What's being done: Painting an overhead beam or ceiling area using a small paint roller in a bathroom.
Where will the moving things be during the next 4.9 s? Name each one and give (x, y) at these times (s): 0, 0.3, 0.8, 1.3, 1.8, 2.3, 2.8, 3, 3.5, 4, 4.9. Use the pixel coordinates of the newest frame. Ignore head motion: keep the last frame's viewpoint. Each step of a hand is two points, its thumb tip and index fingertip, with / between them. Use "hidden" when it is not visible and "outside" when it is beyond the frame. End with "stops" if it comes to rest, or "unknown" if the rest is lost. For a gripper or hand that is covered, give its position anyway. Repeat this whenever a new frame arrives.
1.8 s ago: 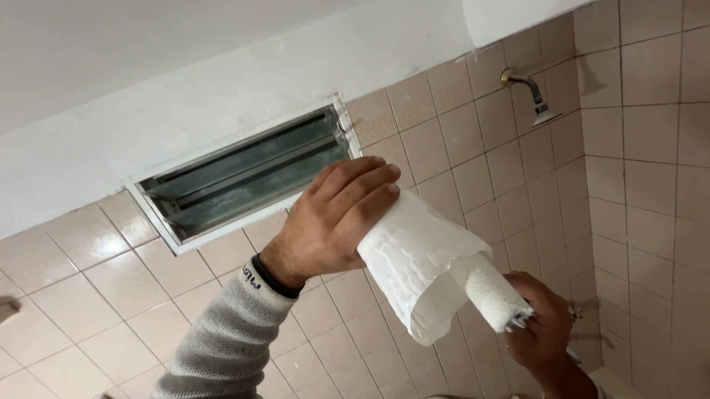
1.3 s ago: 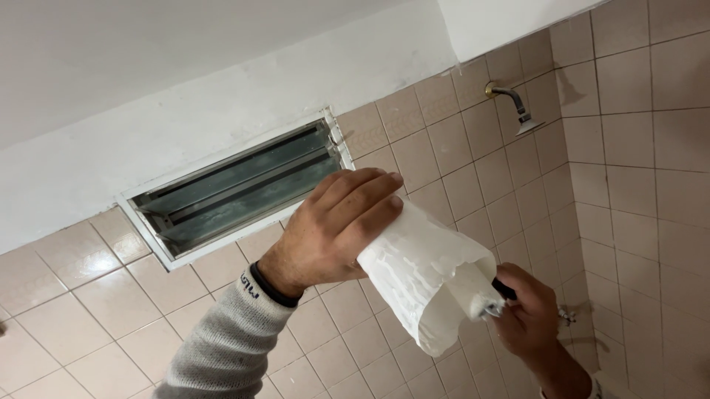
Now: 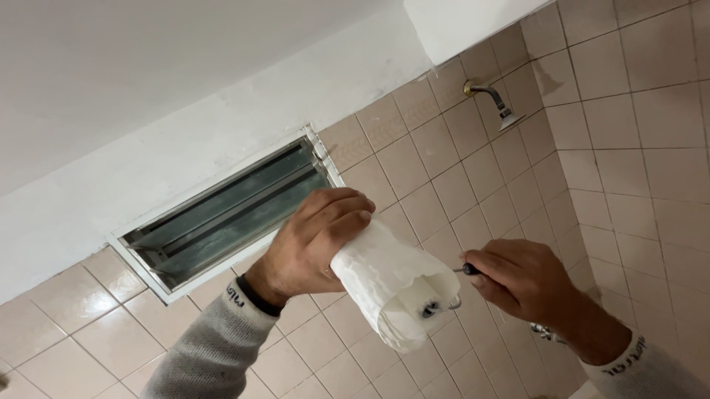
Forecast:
white cut plastic paint container: (386, 280) (390, 281) (405, 282) (402, 283) (402, 292) (401, 296) (414, 287) (420, 289) (403, 298) (399, 315) (407, 305)
small paint roller with black handle: (430, 307) (429, 307) (439, 322) (430, 313) (420, 345) (438, 315) (473, 327) (476, 332) (458, 315) (463, 313) (476, 285)
left hand: (380, 269)/(367, 216) (387, 277)/(369, 222) (399, 263)/(370, 231) (397, 266)/(371, 234) (396, 278)/(374, 241) (398, 285)/(375, 248) (409, 288)/(381, 248) (413, 289)/(382, 254) (396, 303)/(369, 284) (395, 310)/(364, 300) (415, 315)/(374, 297)
right hand: (472, 275)/(468, 254) (458, 303)/(459, 284) (444, 352)/(447, 345) (456, 331)/(454, 317) (485, 326)/(472, 298) (496, 299)/(494, 277) (475, 367)/(474, 355) (460, 384)/(454, 373) (456, 382)/outside (456, 375)/(457, 381) (478, 352)/(474, 366)

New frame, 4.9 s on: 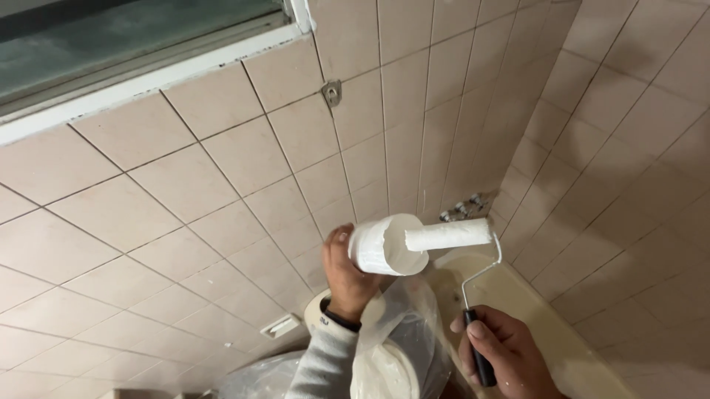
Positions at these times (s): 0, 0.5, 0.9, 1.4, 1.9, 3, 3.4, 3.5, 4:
white cut plastic paint container: (387, 245) (387, 218) (388, 214) (313, 137) (257, 85) (259, 82) (264, 82) (266, 80) (268, 78)
small paint roller with black handle: (487, 241) (422, 228) (401, 218) outside outside outside outside outside outside
left hand: (391, 256)/(347, 229) (407, 239)/(359, 201) (400, 240)/(374, 200) (314, 161)/(314, 132) (253, 115)/(264, 69) (262, 105)/(261, 71) (265, 105)/(263, 70) (268, 104)/(264, 67) (270, 101)/(267, 66)
right hand: (477, 323)/(458, 330) (454, 261)/(462, 249) (454, 244)/(466, 231) (435, 9)/(445, 33) outside outside outside outside outside

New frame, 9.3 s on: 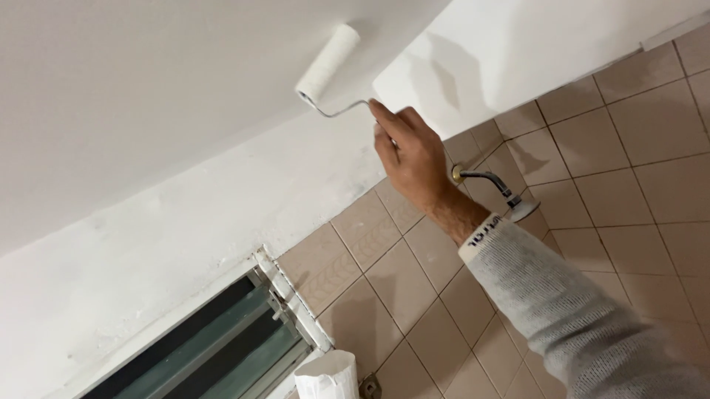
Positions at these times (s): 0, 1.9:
small paint roller with black handle: (312, 94) (260, 88)
right hand: (378, 129)/(374, 101) (312, 167)/(303, 142)

